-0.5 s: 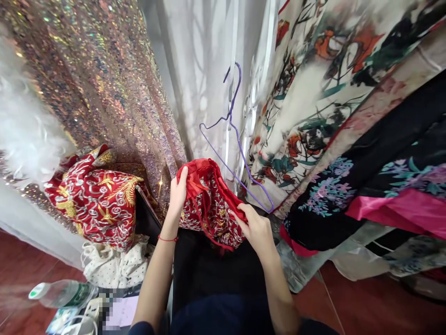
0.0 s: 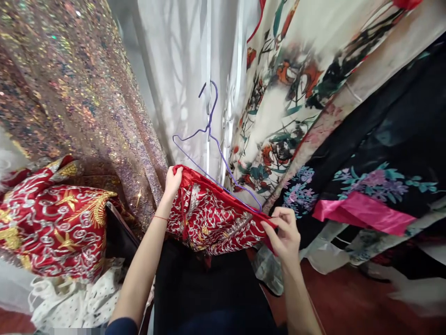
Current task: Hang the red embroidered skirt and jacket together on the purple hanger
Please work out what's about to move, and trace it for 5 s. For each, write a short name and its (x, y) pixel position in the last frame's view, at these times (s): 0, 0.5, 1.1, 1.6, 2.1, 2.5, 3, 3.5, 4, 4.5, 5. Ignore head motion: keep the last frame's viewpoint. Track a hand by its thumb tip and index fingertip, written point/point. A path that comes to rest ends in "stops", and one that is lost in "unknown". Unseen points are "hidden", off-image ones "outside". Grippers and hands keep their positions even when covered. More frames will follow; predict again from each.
red embroidered skirt: (213, 216) (218, 213) (213, 213) (222, 209) (214, 216) (214, 211) (200, 200) (204, 200) (210, 205) (208, 202) (208, 201)
purple wire hanger: (208, 132) (209, 131) (206, 135) (209, 136) (209, 136) (213, 135) (214, 133) (215, 134) (220, 132) stops
left hand: (182, 165)/(181, 169) (185, 169)/(184, 171) (176, 183)/(173, 187) (183, 192)/(181, 196) (180, 194)/(162, 188) (164, 196)/(164, 204) (133, 152)/(134, 163) (154, 156)/(154, 157) (163, 171)/(169, 171) (162, 155)/(163, 156) (163, 154)/(165, 158)
right hand: (264, 222)/(265, 229) (270, 213)/(267, 214) (270, 185)/(264, 183) (265, 150)/(259, 152) (229, 167)/(228, 159) (234, 168)/(232, 163) (237, 164)/(236, 162) (247, 168)/(240, 154) (200, 180)/(195, 181) (182, 162)/(176, 167) (182, 162)/(171, 169)

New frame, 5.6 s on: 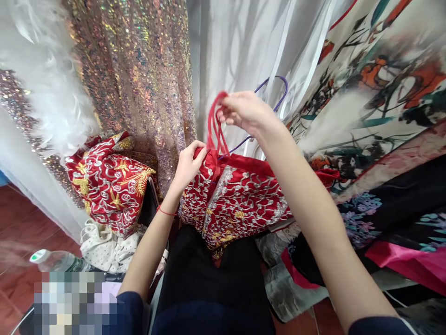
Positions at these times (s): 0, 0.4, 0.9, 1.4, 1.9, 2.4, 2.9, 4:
red embroidered skirt: (240, 197) (236, 211) (250, 193) (255, 191) (255, 189) (252, 191) (241, 192) (236, 190)
purple wire hanger: (268, 104) (268, 104) (268, 104) (268, 104) (268, 104) (268, 104) (264, 127) (261, 127)
left hand: (208, 148)/(206, 152) (207, 148)/(206, 153) (208, 150)/(206, 154) (192, 206)/(193, 204) (206, 213)/(208, 215) (207, 215)/(207, 215) (207, 149)/(198, 142) (197, 134)/(195, 152)
right hand: (213, 100)/(213, 106) (225, 170)/(221, 175) (205, 201)/(206, 209) (205, 206)/(204, 213) (205, 196)/(203, 203) (215, 157)/(212, 164) (320, 174)/(317, 187) (303, 155)/(305, 155)

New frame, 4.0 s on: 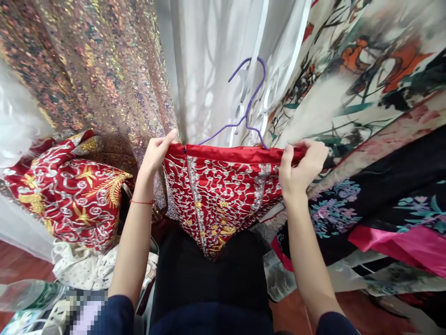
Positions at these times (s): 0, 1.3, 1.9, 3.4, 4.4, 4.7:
red embroidered skirt: (223, 191) (219, 191) (223, 191) (235, 191) (241, 183) (240, 185)
left hand: (176, 132)/(175, 152) (167, 143)/(162, 147) (180, 128)/(179, 139) (177, 162)/(171, 161) (208, 219)/(208, 211) (194, 216)/(205, 218)
right hand: (289, 148)/(290, 148) (263, 160)/(261, 160) (282, 155)/(279, 165) (298, 164)/(303, 158) (209, 209)/(208, 209) (202, 210)/(194, 217)

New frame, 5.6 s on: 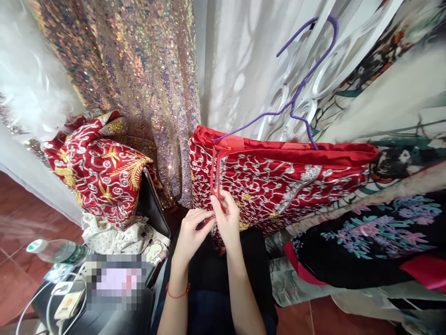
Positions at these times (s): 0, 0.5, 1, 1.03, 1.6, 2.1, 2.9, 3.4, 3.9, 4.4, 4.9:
red embroidered skirt: (265, 184) (263, 186) (265, 186) (265, 185) (265, 183) (266, 183) (267, 183) (266, 184) (268, 182) (266, 185) (254, 193)
left hand: (216, 221)/(218, 218) (212, 192)/(215, 190) (222, 191)/(214, 185) (220, 191)/(213, 185) (219, 195)/(217, 189) (219, 195)/(219, 195) (231, 196)/(229, 186) (218, 187)/(220, 195) (206, 172)/(198, 158) (203, 153)/(204, 161) (201, 165)/(206, 170)
right hand: (214, 198)/(212, 194) (223, 195)/(218, 203) (220, 198)/(220, 198) (220, 198)/(219, 197) (225, 197)/(218, 193) (223, 198)/(217, 190) (233, 183)/(223, 180) (228, 189)/(225, 181) (228, 174)/(229, 171) (237, 148)/(231, 155) (228, 165)/(225, 164)

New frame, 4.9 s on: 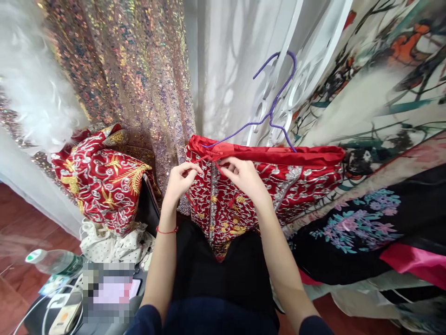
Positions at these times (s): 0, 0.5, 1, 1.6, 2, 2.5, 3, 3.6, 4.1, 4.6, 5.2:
left hand: (196, 170)/(201, 174) (215, 175)/(209, 179) (214, 173)/(210, 175) (187, 153)/(188, 153) (185, 155)/(186, 147) (186, 134)/(187, 138) (219, 157)/(210, 159) (210, 157)/(216, 154) (206, 166)/(210, 162) (199, 159)/(199, 157) (193, 156)/(188, 151)
right hand: (220, 169)/(218, 169) (217, 168)/(209, 165) (212, 169)/(208, 167) (237, 157)/(233, 159) (251, 159)/(248, 157) (313, 156)/(314, 161) (292, 157)/(292, 163) (290, 163)/(292, 158) (214, 163)/(212, 163) (222, 167)/(222, 165) (224, 163)/(222, 165)

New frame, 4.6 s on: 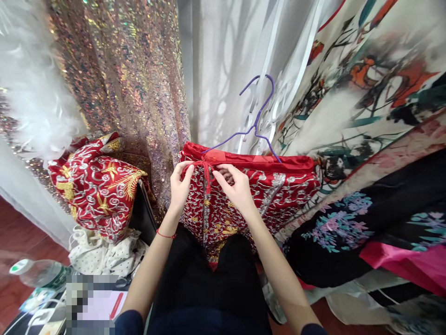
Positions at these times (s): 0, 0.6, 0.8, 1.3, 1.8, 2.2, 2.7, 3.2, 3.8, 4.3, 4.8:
red embroidered skirt: (237, 205) (236, 199) (234, 199) (234, 200) (233, 195) (228, 197) (229, 196) (235, 200) stops
red and gold embroidered jacket: (97, 187) (97, 187) (97, 187) (97, 187) (97, 187) (97, 187) (97, 187) (97, 187) (84, 200) (175, 159) (162, 179)
left hand: (193, 166)/(193, 165) (187, 163)/(183, 159) (183, 162)/(178, 158) (182, 161)/(177, 157) (216, 161)/(210, 161) (210, 159)/(206, 162) (208, 172)/(207, 164) (151, 227)/(149, 219) (79, 236)/(83, 232) (106, 166)/(107, 182) (150, 113)/(146, 125)
right hand: (214, 174)/(214, 171) (215, 170)/(214, 172) (222, 171)/(221, 171) (231, 174)/(231, 173) (276, 170)/(284, 170) (269, 170)/(277, 178) (252, 179)/(265, 167) (108, 231)/(108, 232) (60, 225)/(61, 214) (154, 121)/(168, 126) (162, 155)/(159, 144)

